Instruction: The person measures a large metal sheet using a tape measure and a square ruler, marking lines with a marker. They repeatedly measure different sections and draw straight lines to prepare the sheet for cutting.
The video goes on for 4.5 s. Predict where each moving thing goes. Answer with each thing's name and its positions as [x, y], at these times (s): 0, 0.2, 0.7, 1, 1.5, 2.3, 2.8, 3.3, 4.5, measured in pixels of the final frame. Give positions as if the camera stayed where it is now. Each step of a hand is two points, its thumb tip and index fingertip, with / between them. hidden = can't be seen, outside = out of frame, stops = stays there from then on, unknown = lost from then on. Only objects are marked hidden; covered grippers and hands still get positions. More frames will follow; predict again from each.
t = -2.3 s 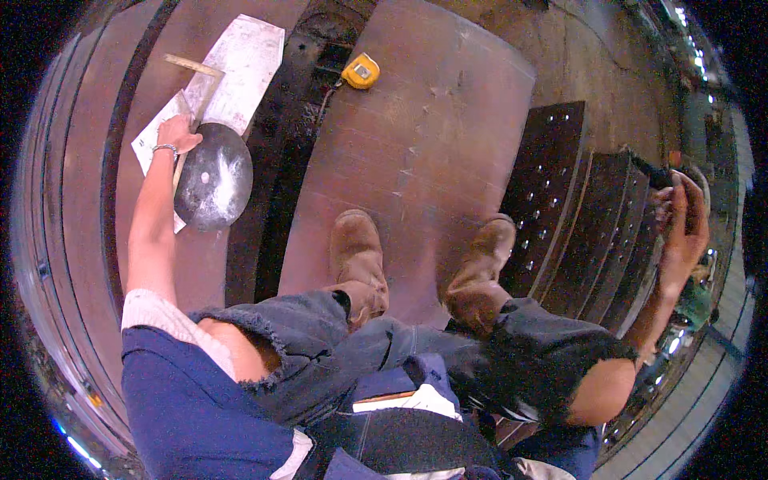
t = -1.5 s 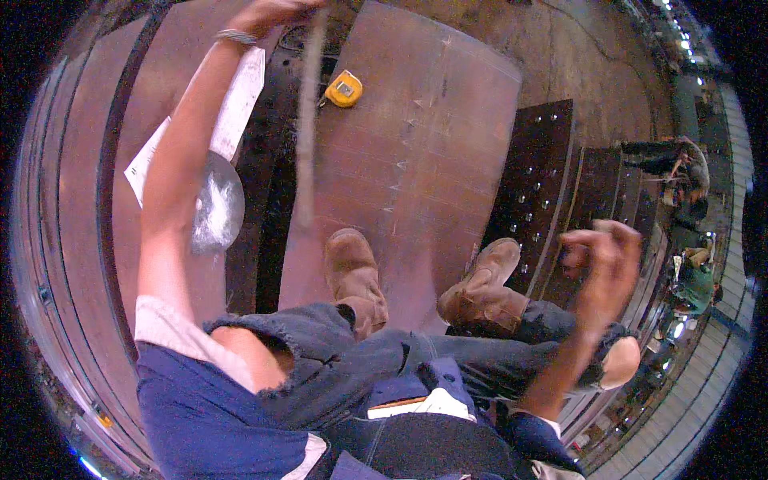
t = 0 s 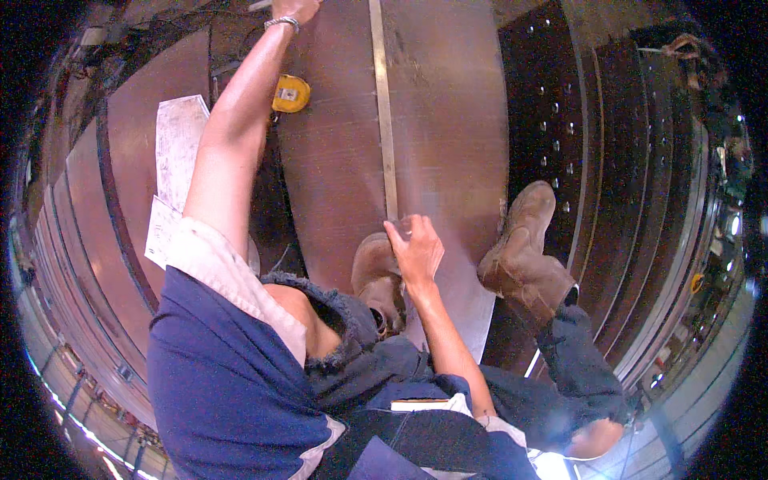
L-shaped metal square ruler: [383, 98] [379, 107] [377, 103] [374, 92] [379, 88] [381, 86] [381, 87] [380, 85] [381, 79]
right hand: [389, 224]/[406, 223] [388, 223]/[405, 223] [385, 224]/[401, 225] [384, 222]/[399, 221] [389, 215]/[402, 215] [390, 211]/[403, 210] [392, 211]/[405, 210] [385, 165]/[402, 161] [385, 143]/[395, 145]

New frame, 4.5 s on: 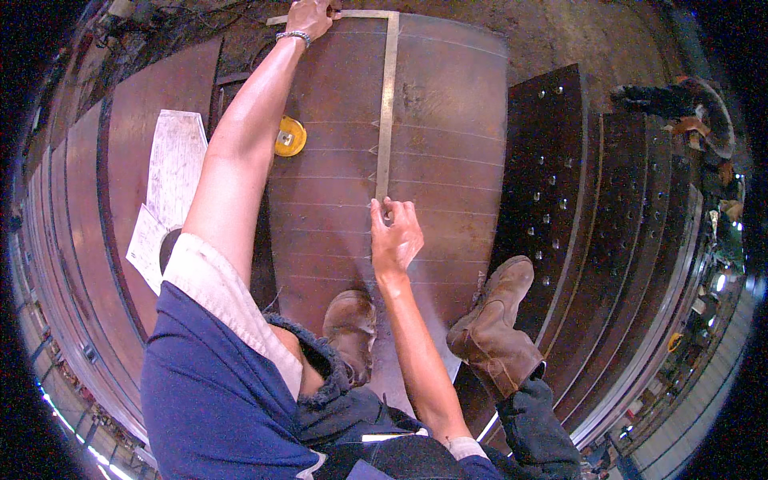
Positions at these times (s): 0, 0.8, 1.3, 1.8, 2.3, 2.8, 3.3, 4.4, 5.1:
left hand: [340, 11]/[334, 9] [336, 13]/[333, 10] [337, 12]/[333, 9] [336, 14]/[336, 8] [335, 15]/[337, 5] [336, 16]/[338, 6] [336, 15]/[337, 6] [337, 14]/[338, 10] [380, 41]/[344, 9]

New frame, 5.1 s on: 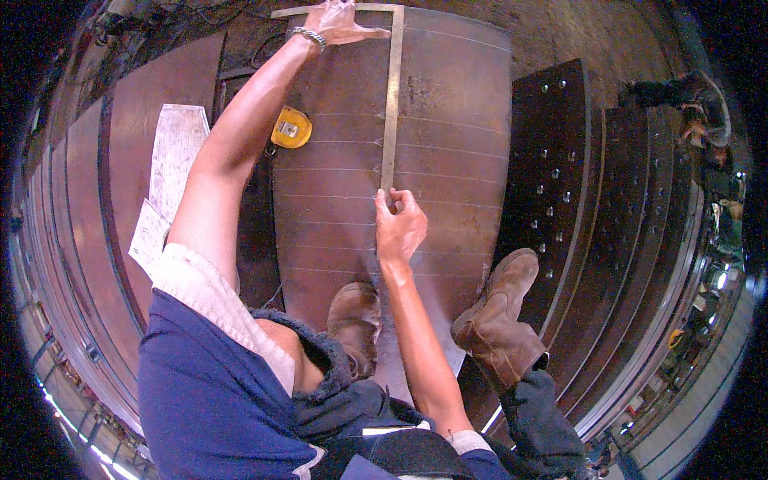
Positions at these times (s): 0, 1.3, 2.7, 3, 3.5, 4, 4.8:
white chalk marker: hidden hidden [416, 163] [438, 65] [414, 8] [409, 8] [404, 64]
right hand: [382, 193]/[394, 197] [379, 194]/[390, 198] [424, 161]/[426, 154] [442, 61]/[441, 62] [421, 5]/[427, 7] [412, 4]/[420, 6] [403, 67]/[410, 71]

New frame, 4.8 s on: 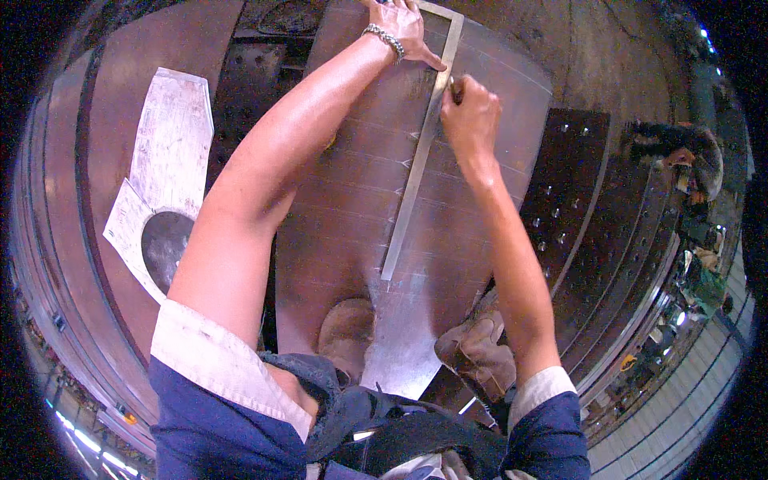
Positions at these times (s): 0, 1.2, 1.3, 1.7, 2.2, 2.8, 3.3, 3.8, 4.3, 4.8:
L-shaped metal square ruler: [424, 146] [415, 159] [414, 157] [413, 165] [401, 167] [399, 174] [406, 168] [408, 169] [406, 173] [400, 178]
white chalk marker: [451, 83] [412, 264] [430, 260] hidden hidden hidden hidden hidden hidden hidden
left hand: [438, 66]/outside [425, 48]/outside [419, 41]/outside [398, 17]/outside [379, 4]/outside [382, 12]/[377, 1] [390, 20]/[384, 5] [398, 22]/[395, 3] [396, 19]/[390, 1] [375, 29]/[369, 9]
right hand: [450, 86]/[456, 92] [412, 274]/[421, 274] [423, 272]/[433, 272] [388, 268]/[400, 270] [374, 281]/[387, 282] [374, 288]/[386, 290] stops

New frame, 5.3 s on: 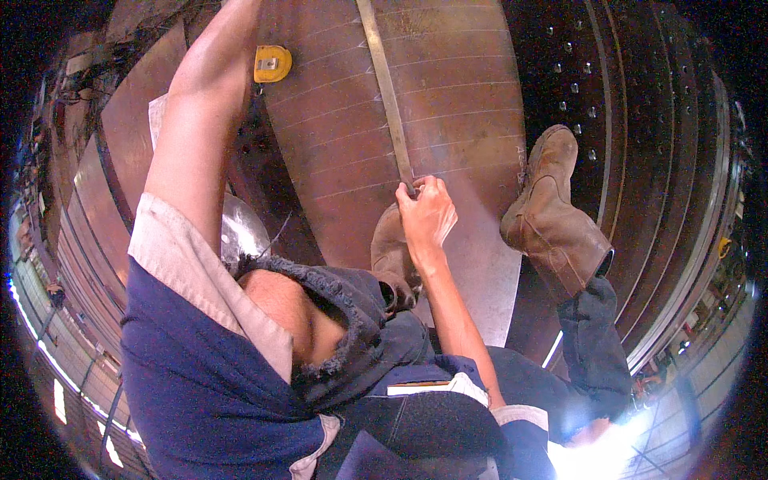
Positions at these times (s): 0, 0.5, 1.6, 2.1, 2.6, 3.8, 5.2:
left hand: [276, 22]/[261, 10] [271, 27]/[257, 14] [281, 4]/outside outside outside outside outside

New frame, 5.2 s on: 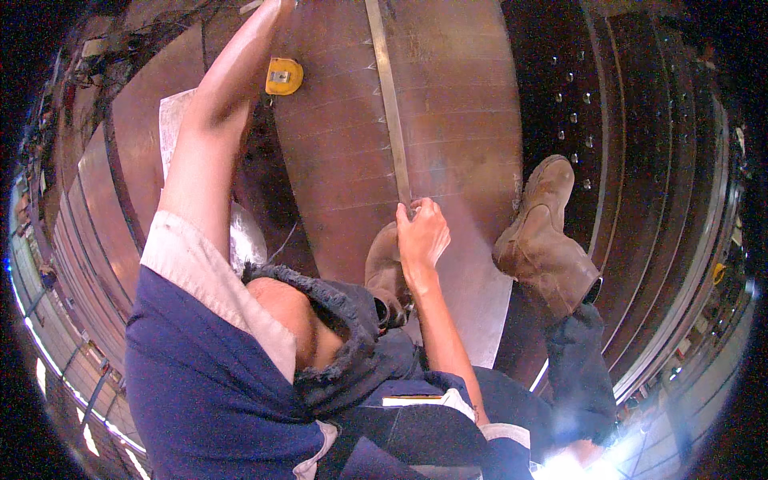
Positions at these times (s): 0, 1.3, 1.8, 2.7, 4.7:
white chalk marker: hidden [398, 80] [426, 117] [473, 190] [660, 126]
left hand: outside [367, 15]/outside [359, 17]/outside outside unknown
right hand: [403, 206]/[417, 208] [400, 86]/[408, 80] [398, 102]/[404, 95] [481, 181]/[488, 179] [693, 146]/[666, 127]

